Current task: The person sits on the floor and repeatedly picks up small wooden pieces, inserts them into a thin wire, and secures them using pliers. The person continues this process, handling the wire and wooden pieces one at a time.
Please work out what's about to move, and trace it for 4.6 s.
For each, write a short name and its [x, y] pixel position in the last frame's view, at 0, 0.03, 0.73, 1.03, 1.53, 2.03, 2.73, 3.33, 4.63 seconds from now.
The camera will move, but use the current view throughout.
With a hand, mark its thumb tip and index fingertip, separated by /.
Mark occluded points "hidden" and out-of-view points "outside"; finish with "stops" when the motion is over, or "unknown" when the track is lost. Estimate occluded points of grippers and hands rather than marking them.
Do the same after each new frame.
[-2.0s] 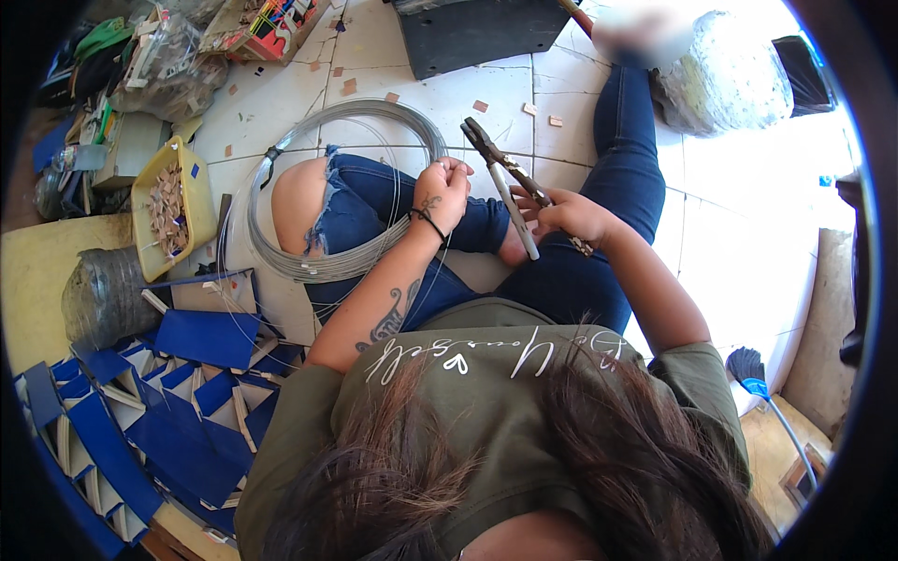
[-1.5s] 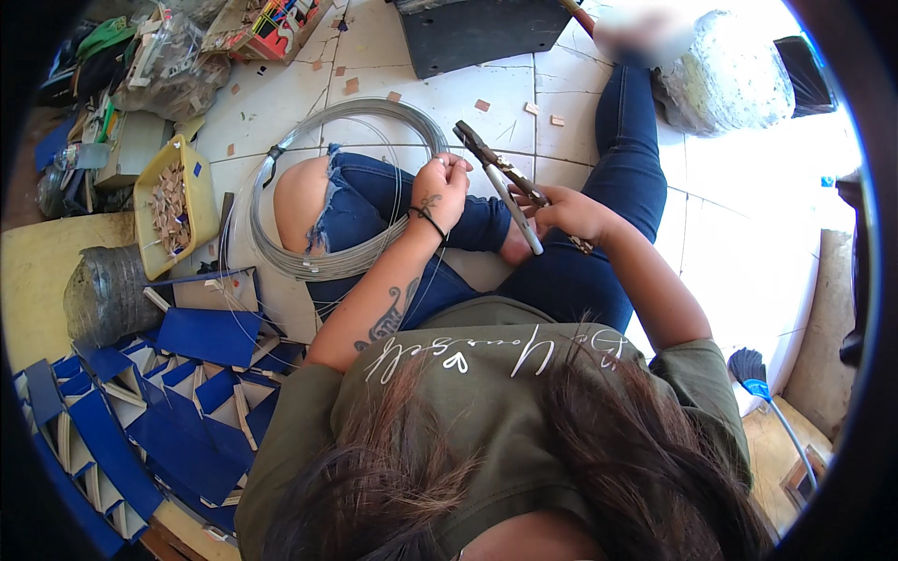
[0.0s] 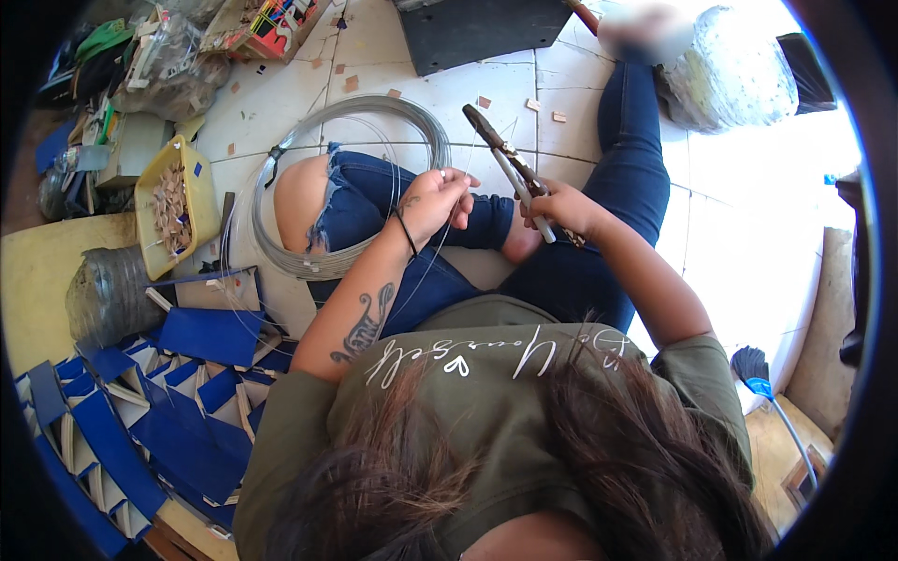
left hand: [468, 178]/[479, 186] [467, 180]/[478, 189] [468, 178]/[479, 190] [467, 171]/[478, 181] [465, 161]/[474, 172] [463, 169]/[471, 178] [465, 184]/[469, 193] [460, 166]/[468, 173] [461, 165]/[467, 169]
right hand: [528, 213]/[521, 211] [527, 212]/[521, 209] [517, 208]/[519, 198] [526, 203]/[510, 188] [536, 222]/[511, 192] [525, 216]/[516, 214] [514, 206]/[512, 203] [542, 218]/[517, 190] [527, 220]/[516, 224]

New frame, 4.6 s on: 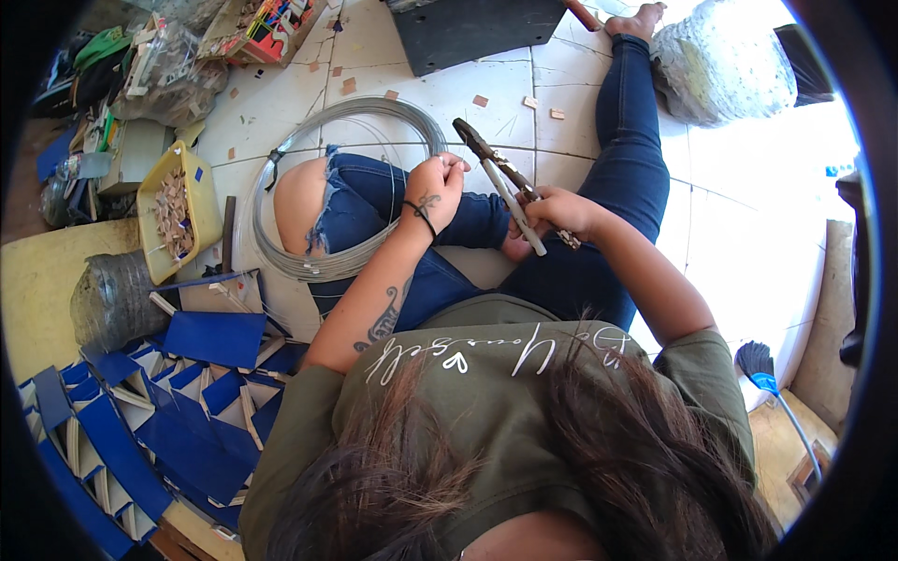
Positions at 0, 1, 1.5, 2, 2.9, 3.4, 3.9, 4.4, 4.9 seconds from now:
long-handled metal cutting pliers: [500, 168] [503, 166] [504, 162] [495, 171] [501, 165] [529, 125] [461, 97] [455, 84] [455, 84]
left hand: [459, 164]/[465, 169] [457, 191]/[460, 199] [456, 184]/[464, 187] [454, 177]/[459, 178] [455, 161]/[461, 163] [375, 153]/[387, 148] [390, 156]/[400, 155] [396, 162]/[408, 161] [396, 156]/[407, 155]
right hand: [526, 218]/[515, 223] [515, 206]/[515, 202] [530, 211]/[510, 193] [527, 221]/[510, 214] [511, 203]/[505, 193] [521, 148]/[525, 147] [491, 104]/[467, 81] [577, 76]/[599, 64] [573, 116]/[598, 106]

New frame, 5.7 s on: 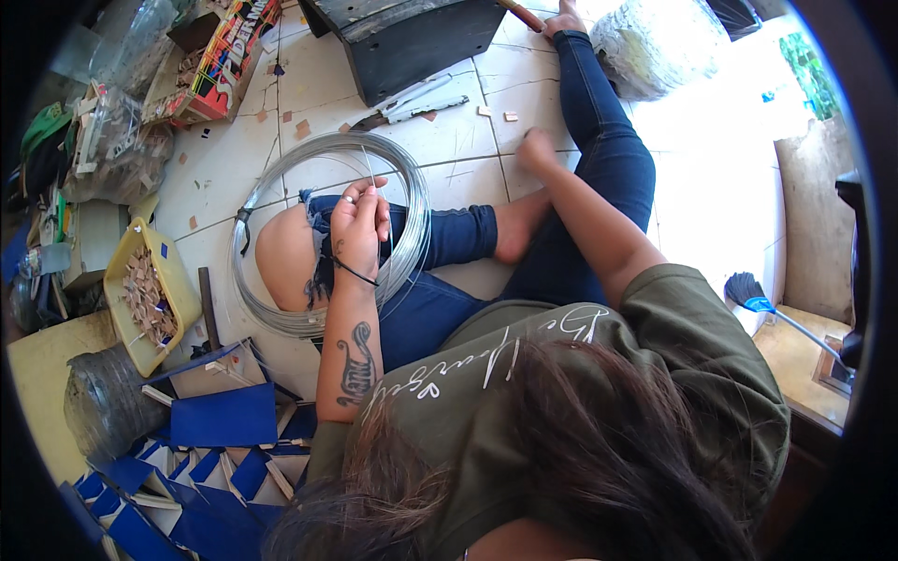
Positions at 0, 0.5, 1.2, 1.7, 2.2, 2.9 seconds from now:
bunch of short cut wire pieces: [453, 168] [453, 168] [453, 138] [456, 130] [447, 130] [450, 99]
right hand: [527, 153]/[527, 142] [487, 138]/[483, 132] [464, 178]/[450, 178] [474, 140]/[468, 129] [462, 145]/[463, 138] [462, 113]/[467, 118]

